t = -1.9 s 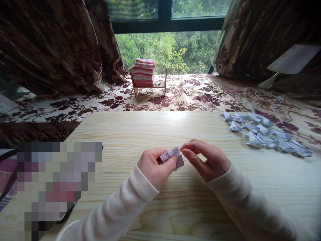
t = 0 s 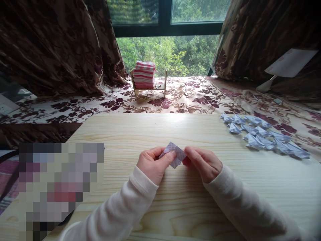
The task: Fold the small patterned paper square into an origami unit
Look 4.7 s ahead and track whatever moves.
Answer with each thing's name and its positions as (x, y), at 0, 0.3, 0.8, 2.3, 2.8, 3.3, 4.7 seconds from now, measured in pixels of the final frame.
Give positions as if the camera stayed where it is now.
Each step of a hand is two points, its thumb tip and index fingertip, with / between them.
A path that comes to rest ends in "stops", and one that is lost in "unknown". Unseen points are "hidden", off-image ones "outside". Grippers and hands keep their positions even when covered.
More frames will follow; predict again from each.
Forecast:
small patterned origami paper: (174, 155) (174, 155) (172, 153) (173, 182) (162, 192) (163, 194) (161, 191)
left hand: (179, 153)/(180, 155) (180, 156)/(180, 154) (178, 152)/(178, 150) (165, 183)/(172, 185) (157, 201)/(163, 202) (157, 206)/(164, 208) (154, 215)/(162, 208)
right hand: (183, 148)/(184, 165) (179, 156)/(183, 167) (181, 152)/(180, 163) (185, 184)/(176, 183) (171, 204)/(166, 204) (171, 209)/(165, 210) (167, 199)/(171, 203)

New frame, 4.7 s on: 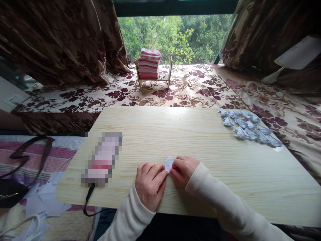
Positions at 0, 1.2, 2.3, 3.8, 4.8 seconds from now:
small patterned origami paper: (169, 165) (171, 166) (172, 166) (169, 171) (168, 172)
left hand: (165, 176)/(170, 173) (167, 182)/(171, 173) (165, 183)/(171, 174) (172, 190)/(174, 172) (168, 178)/(168, 166)
right hand: (172, 170)/(175, 172) (177, 183)/(171, 172) (182, 183)/(171, 172) (176, 166)/(177, 168) (175, 170)/(169, 166)

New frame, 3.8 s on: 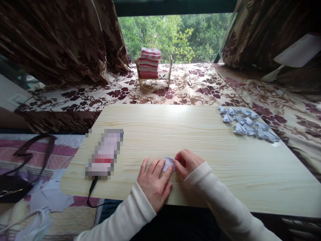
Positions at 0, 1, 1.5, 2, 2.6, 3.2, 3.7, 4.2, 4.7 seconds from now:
left hand: (172, 182)/(173, 166) (167, 171)/(168, 160) (167, 170)/(168, 160) (167, 170)/(167, 159) (167, 169)/(167, 158) (167, 167)/(170, 157) (167, 167)/(170, 157) (168, 166)/(171, 157) (168, 164)/(171, 157)
right hand: (175, 161)/(177, 162) (174, 163)/(169, 160) (174, 166)/(168, 161) (173, 166)/(168, 162) (175, 164)/(170, 161) (175, 163)/(169, 158) (175, 165)/(169, 159) (177, 166)/(170, 161) (181, 169)/(173, 165)

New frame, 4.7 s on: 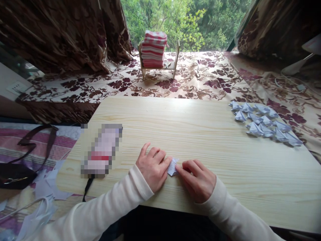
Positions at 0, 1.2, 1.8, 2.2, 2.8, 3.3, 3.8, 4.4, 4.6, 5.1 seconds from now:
small patterned origami paper: (172, 167) (175, 168) (173, 174) (171, 176) (173, 176) (172, 175) (172, 176) (175, 170) stops
left hand: (169, 165)/(173, 158) (172, 171)/(172, 160) (167, 172)/(171, 167) (166, 172)/(170, 168) (169, 177)/(170, 169) (171, 169)/(165, 174) (171, 170)/(165, 171) (169, 176)/(172, 171) (166, 177)/(173, 171) (167, 179)/(172, 172)
right hand: (184, 173)/(175, 167) (196, 176)/(183, 164) (190, 168)/(179, 166) (178, 179)/(175, 174) (184, 181)/(177, 175) (180, 176)/(180, 183) (181, 178)/(177, 181) (181, 177)/(174, 176) (181, 177)/(174, 175) (177, 171)/(181, 178)

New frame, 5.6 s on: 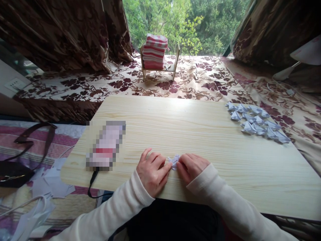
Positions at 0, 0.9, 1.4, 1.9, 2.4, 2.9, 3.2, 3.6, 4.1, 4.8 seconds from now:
small patterned origami paper: (174, 161) (173, 161) (176, 161) (177, 161) (177, 167) (178, 165) (177, 164) (174, 163) (174, 162) (178, 167)
left hand: (169, 171)/(174, 164) (171, 174)/(176, 167) (171, 175)/(178, 166) (177, 176)/(181, 165) (172, 169)/(176, 167) (174, 167)/(179, 167) (172, 170)/(179, 166) (168, 173)/(175, 164) (170, 172)/(174, 160) (168, 166)/(175, 163)
right hand: (179, 161)/(182, 168) (180, 162)/(184, 168) (189, 167)/(180, 162) (192, 169)/(182, 161) (184, 165)/(179, 168) (181, 170)/(176, 167) (183, 175)/(175, 169) (182, 175)/(174, 169) (183, 176)/(174, 169) (193, 174)/(184, 167)

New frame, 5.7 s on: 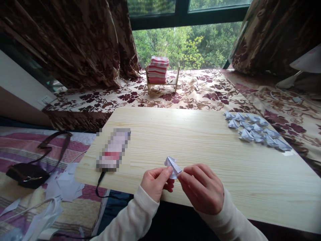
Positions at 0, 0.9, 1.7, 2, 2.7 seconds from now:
left hand: (173, 166)/(175, 179) (177, 167)/(179, 170) (177, 169)/(179, 169) (178, 170)/(179, 168) (178, 172)/(178, 174)
right hand: (185, 177)/(178, 178) (183, 174)/(179, 172) (182, 173)/(179, 170) (178, 173)/(179, 171) (178, 173)/(180, 179)

